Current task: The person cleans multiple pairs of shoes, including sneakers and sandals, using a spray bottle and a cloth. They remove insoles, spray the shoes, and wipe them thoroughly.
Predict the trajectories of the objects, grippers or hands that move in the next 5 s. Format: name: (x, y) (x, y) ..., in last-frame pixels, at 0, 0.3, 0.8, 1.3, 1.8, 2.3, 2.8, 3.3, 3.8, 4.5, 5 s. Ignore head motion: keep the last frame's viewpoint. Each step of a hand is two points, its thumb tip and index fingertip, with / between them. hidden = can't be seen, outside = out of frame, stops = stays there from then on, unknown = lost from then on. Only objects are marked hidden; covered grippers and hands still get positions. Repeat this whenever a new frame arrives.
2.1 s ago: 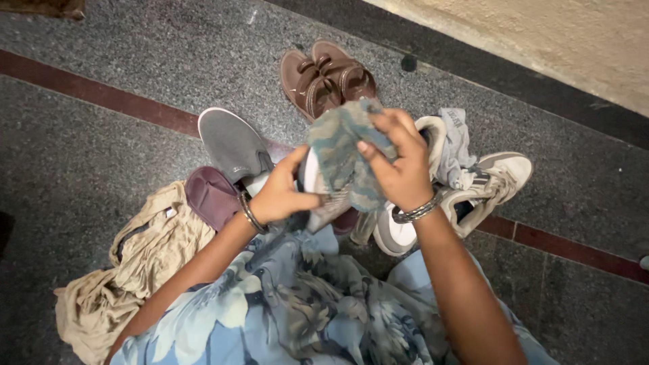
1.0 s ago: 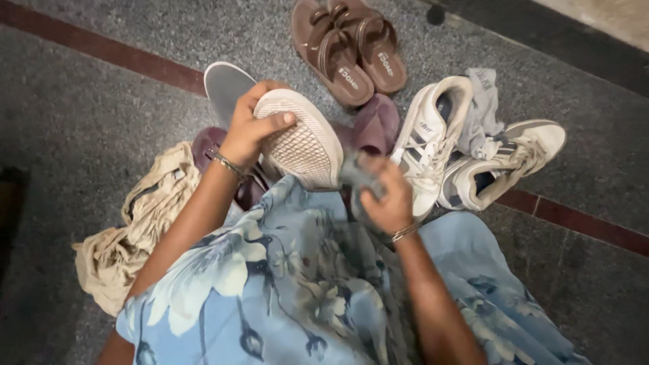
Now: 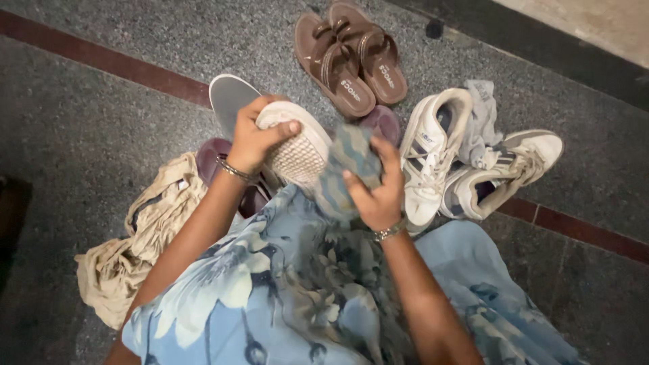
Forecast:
grey slip-on shoe: (296, 145) (297, 143) (288, 122) (307, 125) (316, 127) (293, 116) (265, 111) (291, 119) (299, 107) (305, 117) (310, 139)
camouflage cloth: (347, 170) (340, 184) (362, 153) (408, 187) (431, 178) (383, 184) (397, 180) (394, 172) (333, 193) (364, 216) (360, 192)
white insole: hidden hidden hidden hidden hidden (323, 129) hidden hidden hidden hidden (320, 216)
left hand: (296, 124)/(291, 105) (291, 121)/(288, 105) (211, 86)/(238, 71) (172, 93)/(230, 86) (218, 73)/(258, 68) (219, 95)/(272, 71) (199, 99)/(240, 78) (237, 107)/(266, 95) (264, 110)/(294, 99) (254, 117)/(305, 104) (249, 118)/(309, 112)
right hand: (349, 176)/(370, 146) (340, 190)/(354, 170) (361, 183)/(376, 160) (437, 170)/(415, 158) (392, 201)/(439, 158) (370, 191)/(391, 169) (415, 186)/(393, 165) (372, 186)/(391, 156) (341, 213)/(340, 185) (402, 214)/(362, 223) (381, 209)/(353, 201)

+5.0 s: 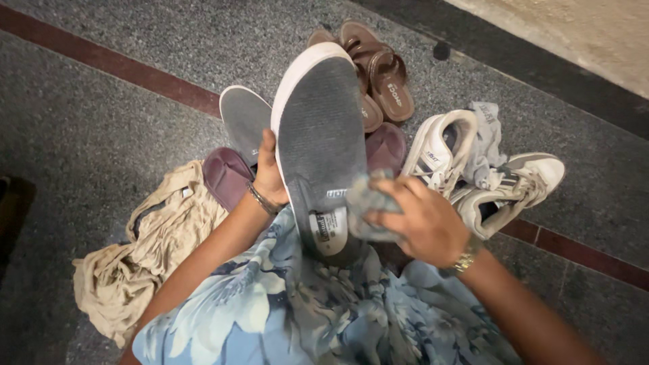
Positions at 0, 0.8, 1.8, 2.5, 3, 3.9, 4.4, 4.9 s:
grey slip-on shoe: (322, 152) (303, 141) (301, 149) (314, 157) (319, 167) (300, 167) (300, 168) (307, 173)
camouflage cloth: (370, 208) (392, 211) (346, 206) stops
clear spray bottle: hidden hidden (423, 197) (387, 211) (372, 239) (418, 191) (424, 176) (385, 200)
white insole: (329, 229) (323, 218) (318, 222) (322, 229) (318, 235) (304, 236) (303, 238) (309, 242)
left hand: (264, 129)/(322, 125) (247, 116)/(299, 106) (248, 123)/(297, 118) (264, 124)/(316, 124) (272, 128)/(321, 130) (254, 130)/(304, 132) (256, 135)/(303, 136) (261, 136)/(311, 137)
right hand: (391, 225)/(364, 217) (392, 226)/(384, 198) (454, 181)/(446, 164) (445, 146)/(393, 185) (385, 161)/(371, 215) (471, 139)/(449, 146) (413, 166)/(419, 162) (456, 157)/(405, 179)

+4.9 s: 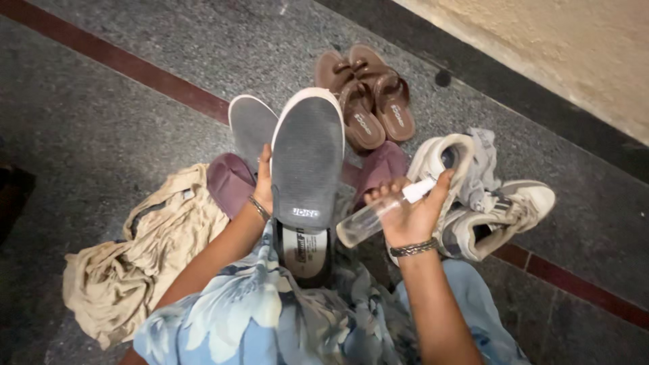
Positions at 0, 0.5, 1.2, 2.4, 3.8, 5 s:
grey slip-on shoe: (306, 182) (307, 190) (307, 175) (308, 146) (319, 113) (301, 162)
clear spray bottle: (381, 213) (366, 160) (395, 159) (433, 161) hidden (415, 164)
white insole: (304, 250) (305, 259) (307, 244) (310, 227) (334, 193) (298, 246)
left hand: (264, 144)/(312, 148) (265, 149)/(311, 151) (263, 135)/(314, 138) (259, 94)/(325, 92) (259, 83)/(323, 80) (263, 119)/(334, 118)
right hand: (452, 174)/(403, 192) (370, 128)/(364, 158) (402, 126)/(394, 152) (453, 116)/(425, 140) (390, 170)/(402, 185) (435, 112)/(410, 140)

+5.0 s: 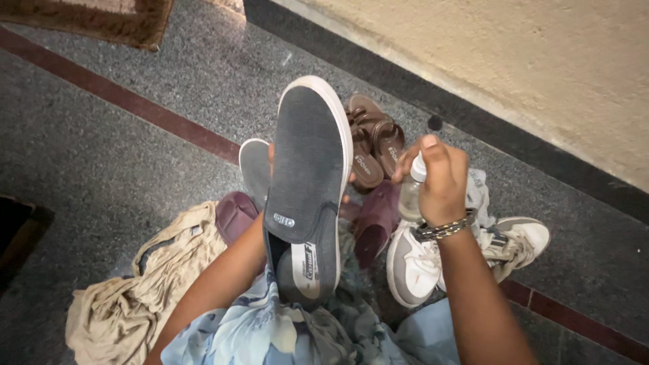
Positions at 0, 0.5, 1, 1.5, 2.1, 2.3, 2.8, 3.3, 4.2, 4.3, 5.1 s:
grey slip-on shoe: (307, 188) (302, 161) (293, 147) (289, 145) (289, 139) (286, 138) (293, 150) (316, 172) (313, 142) (310, 140) (303, 143)
camouflage cloth: hidden hidden hidden hidden hidden hidden (338, 261) (354, 149) hidden hidden (375, 253)
clear spray bottle: (414, 190) (403, 221) (395, 244) (385, 232) (379, 263) (379, 269) hidden hidden hidden hidden (382, 294)
white insole: (303, 268) (313, 238) (310, 218) (308, 218) (317, 185) (315, 178) (322, 206) (325, 243) hidden hidden (338, 199)
left hand: (273, 149)/(338, 147) (259, 130)/(320, 118) (248, 124)/(305, 106) (245, 124)/(299, 107) (236, 128)/(273, 111) (231, 133)/(264, 114) (238, 136)/(277, 123) (267, 147)/(310, 144) (277, 143)/(306, 131) (276, 143)/(304, 131) (265, 138)/(294, 125)
right hand: (430, 143)/(408, 167) (409, 181)/(396, 207) (403, 198)/(387, 229) (389, 187)/(377, 215) (392, 224)/(375, 244) (392, 234)/(378, 250) (338, 263)/(346, 247) (358, 159)/(365, 136) (324, 214)/(341, 194) (321, 214)/(340, 195) (347, 184)/(352, 186)

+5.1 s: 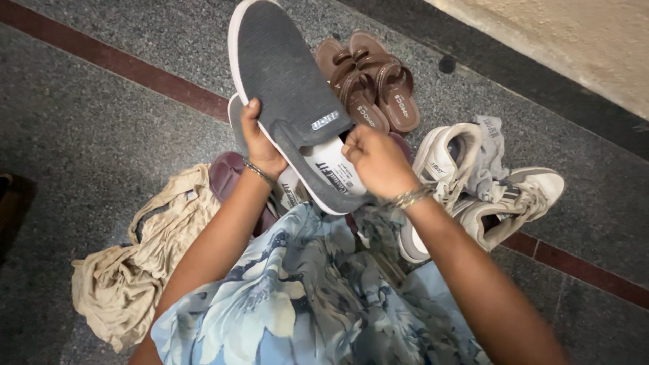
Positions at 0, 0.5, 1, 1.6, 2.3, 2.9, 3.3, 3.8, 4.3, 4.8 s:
grey slip-on shoe: (294, 106) (301, 112) (325, 117) (307, 105) (353, 114) stops
camouflage cloth: (377, 225) (377, 225) (377, 225) (377, 225) (377, 225) (421, 152) (544, 96) (520, 93) (498, 94) (523, 101)
white insole: (337, 167) (339, 160) (367, 157) (403, 196) (372, 100) (371, 115) (332, 123) (354, 130) (371, 103) (389, 128)
left hand: (251, 102)/(285, 85) (260, 106)/(290, 92) (283, 114)/(316, 98) (283, 98)/(307, 92) (353, 170)/(358, 156) (336, 162)/(347, 133) (301, 157)/(313, 132) (312, 163)/(329, 136) (337, 146)/(345, 119) (347, 164)/(361, 136)
right hand: (346, 150)/(352, 152) (349, 159)/(345, 151) (377, 135)/(372, 136) (443, 208)/(439, 209) (375, 173)/(381, 163) (407, 183)/(415, 164) (517, 126)/(532, 109) (493, 131)/(505, 112) (472, 131)/(478, 108) (486, 129)/(499, 114)

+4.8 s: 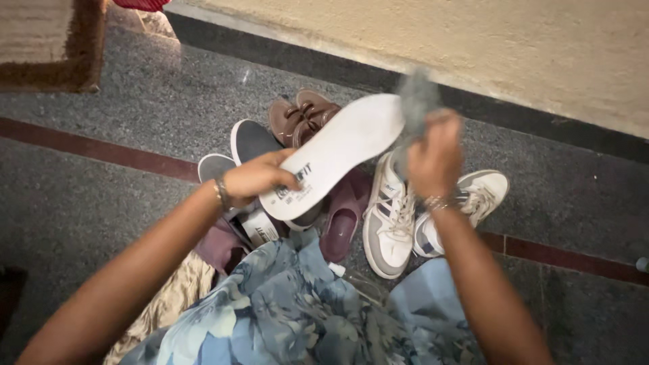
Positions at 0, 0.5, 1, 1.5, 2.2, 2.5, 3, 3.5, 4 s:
camouflage cloth: (417, 112) (413, 107) (428, 110) (317, 212) (338, 192) (289, 212) (324, 156) (328, 148) (353, 204)
white insole: (335, 154) (306, 153) (301, 108) (297, 114) (300, 116) (299, 120) (317, 162) (319, 177) (370, 154)
left hand: (302, 191)/(314, 166) (277, 189)/(289, 166) (277, 177)/(281, 156) (267, 123)/(306, 132) (264, 122)/(312, 130) (262, 137)/(305, 141) (280, 167)/(316, 178) (287, 178)/(316, 200) (332, 225)/(328, 167)
right hand: (419, 141)/(426, 126) (427, 129)/(429, 114) (442, 130)/(443, 101) (346, 228)/(333, 220) (361, 210)/(345, 195) (313, 236)/(296, 223) (340, 179)/(343, 171) (350, 172)/(348, 167) (367, 155)/(371, 143)

